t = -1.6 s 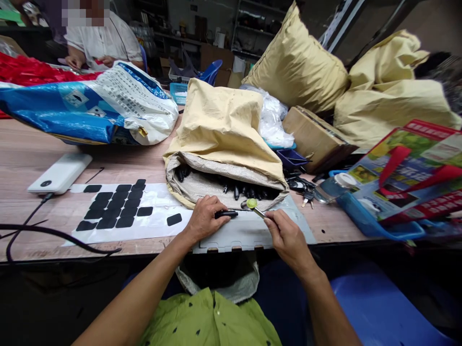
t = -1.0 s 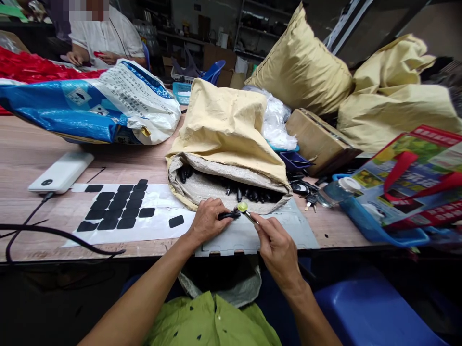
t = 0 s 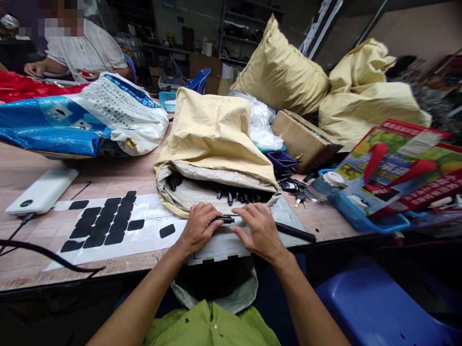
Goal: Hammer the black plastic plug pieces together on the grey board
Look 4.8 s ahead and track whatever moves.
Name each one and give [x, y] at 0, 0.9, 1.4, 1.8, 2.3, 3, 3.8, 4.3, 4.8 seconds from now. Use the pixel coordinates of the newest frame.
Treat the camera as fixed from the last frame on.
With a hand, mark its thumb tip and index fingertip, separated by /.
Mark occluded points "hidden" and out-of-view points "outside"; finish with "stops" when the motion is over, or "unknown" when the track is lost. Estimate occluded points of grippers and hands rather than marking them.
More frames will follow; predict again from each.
black plastic plug piece: [224, 219] [223, 219] [224, 222] [223, 225] [226, 226] [227, 229] [224, 253] hidden hidden
left hand: [222, 219]/[223, 219] [218, 218]/[222, 218] [222, 223]/[224, 220] [224, 228]/[226, 224] [222, 225]/[227, 223] [220, 227]/[226, 226] [223, 255]/[228, 250] [222, 277]/[229, 267] [218, 222]/[224, 209]
right hand: [233, 226]/[233, 212] [222, 228]/[227, 221] [223, 228]/[226, 221] [226, 227]/[228, 228] [223, 232]/[228, 226] [224, 231]/[226, 230] [236, 229]/[236, 228] [229, 203]/[236, 203] [227, 225]/[229, 221]

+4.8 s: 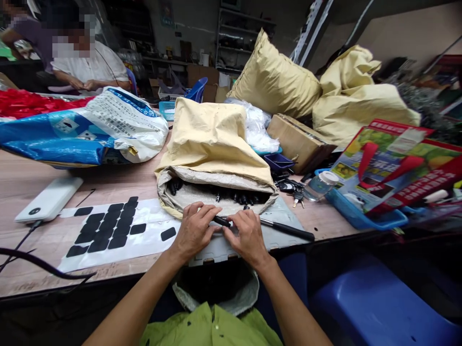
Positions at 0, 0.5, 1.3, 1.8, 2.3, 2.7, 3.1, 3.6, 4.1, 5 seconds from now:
small hammer with yellow tip and black handle: [277, 226] [277, 226] [266, 226] [248, 229] [255, 226] [267, 225] [273, 230] stops
left hand: [217, 224]/[222, 211] [219, 220]/[222, 219] [221, 228]/[222, 222] [220, 228]/[222, 222] [221, 226]/[221, 221] [217, 220]/[221, 219] [221, 225]/[223, 223] [216, 224]/[222, 224] [219, 226]/[222, 226] [211, 219]/[217, 211]
right hand: [226, 226]/[227, 222] [223, 231]/[226, 222] [262, 223]/[260, 225] [246, 227]/[244, 226] [252, 224]/[250, 222] [258, 222]/[257, 217] [225, 226]/[227, 224] [221, 224]/[222, 228] [221, 229]/[223, 228] [237, 267]/[232, 257]

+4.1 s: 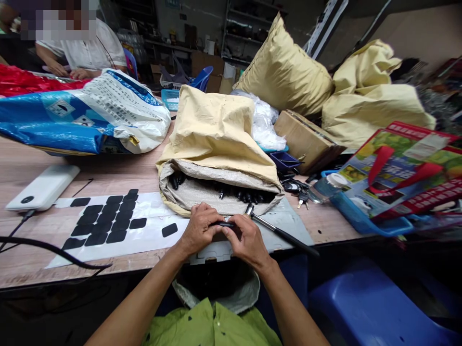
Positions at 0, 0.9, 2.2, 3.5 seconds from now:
small hammer with yellow tip and black handle: [279, 232] [279, 232] [261, 229] [268, 225]
left hand: [223, 224]/[226, 224] [215, 216]/[221, 209] [223, 226]/[222, 220] [220, 215]/[220, 220]
right hand: [225, 228]/[227, 227] [241, 269]/[236, 257] [255, 224]/[249, 215] [253, 217]/[250, 214]

